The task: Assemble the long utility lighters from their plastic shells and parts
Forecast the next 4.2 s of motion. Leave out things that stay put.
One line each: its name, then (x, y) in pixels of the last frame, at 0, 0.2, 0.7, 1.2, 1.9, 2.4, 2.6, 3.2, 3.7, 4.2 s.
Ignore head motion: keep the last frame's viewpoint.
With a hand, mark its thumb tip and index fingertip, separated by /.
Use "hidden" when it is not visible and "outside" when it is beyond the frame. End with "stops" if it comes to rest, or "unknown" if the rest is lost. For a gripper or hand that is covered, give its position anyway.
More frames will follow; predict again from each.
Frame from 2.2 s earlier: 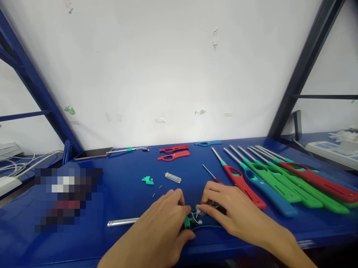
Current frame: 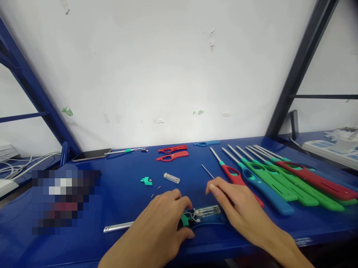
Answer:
blue plastic shell half: (208, 143) (208, 143) (208, 143) (208, 143) (208, 143) (208, 143) (208, 143) (207, 143) (205, 127) (206, 172)
left hand: (188, 234)/(193, 214) (191, 237)/(190, 220) (189, 234)/(193, 218) (190, 233)/(191, 220) (185, 227)/(197, 220) (189, 225)/(198, 222) (187, 225)/(197, 220) (185, 226)/(196, 224) (190, 229)/(199, 221) (162, 185)/(175, 174)
right hand: (212, 186)/(207, 197) (204, 192)/(216, 206) (203, 199)/(215, 210) (207, 184)/(222, 203) (206, 196)/(199, 196) (208, 197)/(197, 198) (208, 165)/(202, 166) (207, 146)/(206, 142) (206, 135)/(205, 130) (215, 181)/(205, 163)

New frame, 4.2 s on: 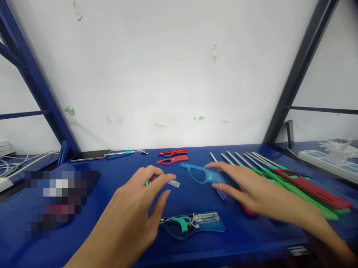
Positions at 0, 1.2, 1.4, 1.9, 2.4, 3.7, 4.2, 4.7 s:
blue lighter body with metal nozzle: (183, 225) (181, 227) (181, 227) (181, 227) (182, 228) (190, 210) (198, 215) (197, 210)
blue plastic shell half: (208, 176) (193, 222) (193, 222) (192, 223) (193, 224) (204, 210) (209, 215) (208, 211)
left hand: (165, 188)/(177, 177) (157, 223)/(161, 224) (157, 222)/(162, 225) (156, 219)/(161, 224) (149, 221)/(162, 224) (163, 211)/(168, 218) (175, 215)/(178, 227) (173, 209)/(179, 219)
right hand: (216, 186)/(206, 168) (198, 234)/(185, 216) (197, 231)/(185, 215) (197, 235)/(185, 217) (197, 234)/(186, 218) (204, 216)/(202, 212) (209, 226)/(200, 208) (205, 224)/(199, 205)

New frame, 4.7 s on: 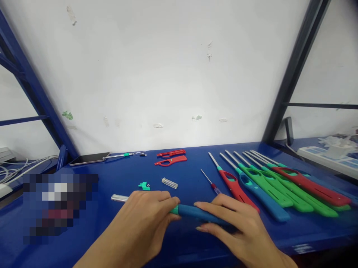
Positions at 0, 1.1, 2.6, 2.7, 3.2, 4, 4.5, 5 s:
blue lighter body with metal nozzle: (191, 212) (192, 214) (201, 194) (198, 196) (200, 194) (177, 222) (181, 220) (181, 220)
blue plastic shell half: (202, 213) (206, 214) (218, 205) (215, 207) (217, 206) (189, 225) (196, 222) (196, 222)
small red-handled screwdriver: (213, 185) (213, 185) (213, 185) (213, 185) (213, 185) (213, 185) (211, 184) (220, 187)
left hand: (169, 211)/(175, 222) (185, 216)/(193, 213) (164, 200)/(177, 202) (155, 197)/(167, 191) (116, 185)/(129, 174) (144, 196)/(148, 202) (155, 189)/(154, 202) (183, 193)/(194, 196)
right hand: (201, 226)/(195, 207) (207, 230)/(201, 205) (216, 218)/(207, 196) (216, 220)/(206, 193) (216, 218)/(206, 196) (197, 255)/(179, 250) (217, 190)/(211, 186) (228, 189)/(225, 183)

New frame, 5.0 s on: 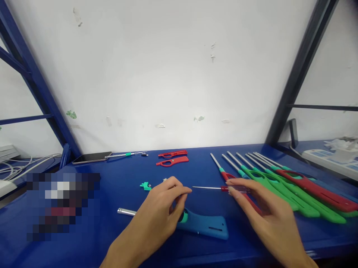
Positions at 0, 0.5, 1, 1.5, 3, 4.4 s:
blue lighter body with metal nozzle: (185, 222) (185, 222) (185, 222) (185, 222) (173, 219) (174, 224)
blue plastic shell half: (199, 223) (199, 223) (199, 223) (199, 223) (206, 226) (216, 234)
small red-handled screwdriver: (223, 189) (234, 196) (236, 194) (238, 194) (253, 216) (238, 207)
left hand: (185, 194)/(197, 197) (198, 185)/(193, 189) (198, 184)/(195, 189) (200, 187)/(199, 191) (216, 219)/(224, 224) (212, 219)/(225, 226)
right hand: (232, 191)/(228, 185) (245, 198)/(241, 195) (246, 193)/(242, 190) (249, 189)/(245, 187) (256, 212)/(258, 205) (236, 203)/(230, 195)

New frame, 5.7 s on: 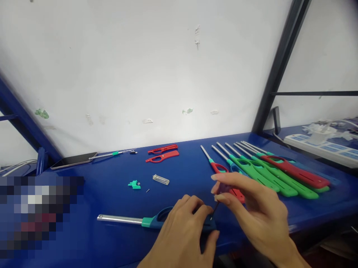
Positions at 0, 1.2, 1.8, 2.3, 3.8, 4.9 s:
right hand: (218, 190)/(212, 180) (218, 191)/(212, 182) (216, 197)/(215, 188) (219, 193)/(210, 187) (221, 198)/(201, 187) (221, 192)/(208, 184)

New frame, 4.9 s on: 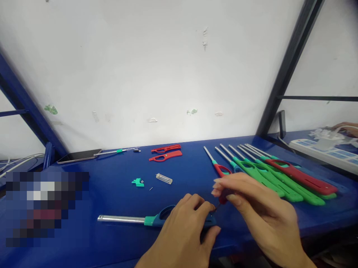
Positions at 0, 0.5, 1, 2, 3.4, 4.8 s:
blue lighter body with metal nozzle: (164, 218) (165, 218) (165, 218) (165, 218) (166, 218) (205, 195)
blue plastic shell half: (208, 221) (208, 221) (208, 221) (208, 221) (210, 218) (212, 204)
small red-handled screwdriver: (222, 200) (223, 199) (222, 202) (226, 194) (226, 198) (214, 180)
left hand: (213, 229)/(218, 209) (212, 228)/(218, 210) (213, 229)/(218, 210) (213, 229)/(217, 210) (218, 231)/(214, 211) (233, 234)/(237, 235)
right hand: (226, 193)/(214, 184) (224, 195)/(214, 184) (229, 196)/(211, 186) (221, 189)/(213, 178) (222, 199)/(225, 200) (218, 186)/(214, 187)

